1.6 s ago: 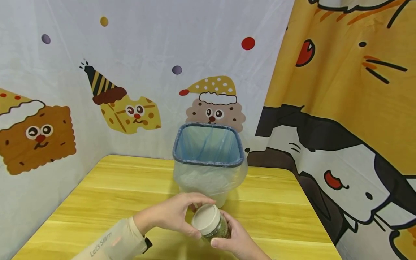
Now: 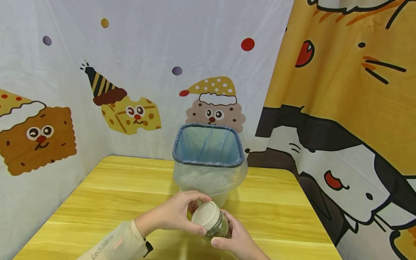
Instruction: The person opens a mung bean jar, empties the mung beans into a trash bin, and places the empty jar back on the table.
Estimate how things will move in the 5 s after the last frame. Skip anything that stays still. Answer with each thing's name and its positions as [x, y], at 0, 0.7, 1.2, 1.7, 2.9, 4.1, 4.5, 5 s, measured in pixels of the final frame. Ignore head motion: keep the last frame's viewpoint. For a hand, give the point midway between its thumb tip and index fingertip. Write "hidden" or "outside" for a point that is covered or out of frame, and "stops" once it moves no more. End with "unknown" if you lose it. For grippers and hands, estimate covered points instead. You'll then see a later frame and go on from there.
clear mung bean jar: [218, 226] [217, 225] [217, 225] [217, 225] [223, 220] [244, 211] [249, 211] [250, 211]
white round jar lid: [206, 217] [204, 216] [201, 216] [198, 217] [172, 212] [137, 205] [130, 203] [129, 201]
left hand: [209, 217] [207, 217] [205, 217] [202, 217] [175, 212] [140, 204] [132, 202] [131, 200]
right hand: [212, 224] [212, 225] [213, 225] [214, 225] [224, 220] [243, 209] [248, 208] [249, 209]

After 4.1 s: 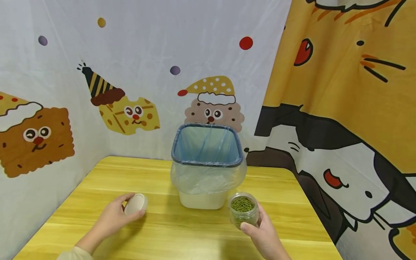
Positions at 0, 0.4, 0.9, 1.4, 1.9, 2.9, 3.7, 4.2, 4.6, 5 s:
white round jar lid: [136, 206] [129, 205] [129, 202] [131, 199] stops
left hand: [139, 204] [131, 203] [130, 201] [133, 199] [134, 199] [135, 197] [134, 197] [133, 196] [132, 191] [134, 187]
right hand: [242, 209] [247, 208] [248, 209] stops

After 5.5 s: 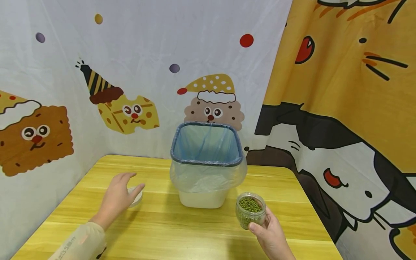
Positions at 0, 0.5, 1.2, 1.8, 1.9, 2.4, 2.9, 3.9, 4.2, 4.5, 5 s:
clear mung bean jar: [251, 210] [251, 211] [251, 210] [251, 211] [251, 211] [251, 210] [257, 207] [272, 182] [275, 176] [278, 170] [281, 158]
left hand: [140, 180] [154, 174] [185, 167] [204, 166] stops
right hand: [250, 209] [250, 210] [250, 210] [251, 211] [251, 210] [251, 209] [256, 208] [271, 183] [273, 176] [276, 169] [280, 157]

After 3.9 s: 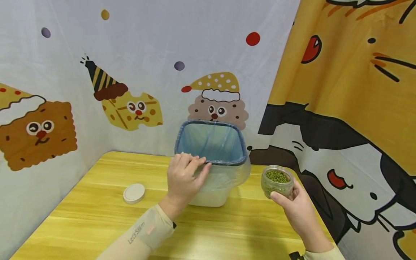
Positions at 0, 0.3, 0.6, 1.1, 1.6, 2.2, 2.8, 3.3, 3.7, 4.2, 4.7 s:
clear mung bean jar: [277, 182] [279, 177] [283, 170] [287, 158] [285, 147] [281, 140] [270, 127] [260, 121] [253, 120] [248, 121] [246, 123]
right hand: [276, 183] [278, 176] [281, 169] [285, 157] [285, 147] [280, 139] [271, 126] [260, 121] [252, 121] [247, 123] [246, 124]

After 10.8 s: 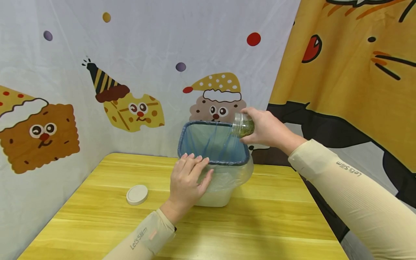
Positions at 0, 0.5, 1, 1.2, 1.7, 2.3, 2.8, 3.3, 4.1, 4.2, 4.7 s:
clear mung bean jar: [243, 125] [243, 125] [243, 126] [242, 126] [242, 127] [241, 129] [241, 129] [240, 129] stops
right hand: [242, 126] [242, 126] [242, 126] [242, 126] [241, 128] [240, 130] [240, 130] [240, 130] stops

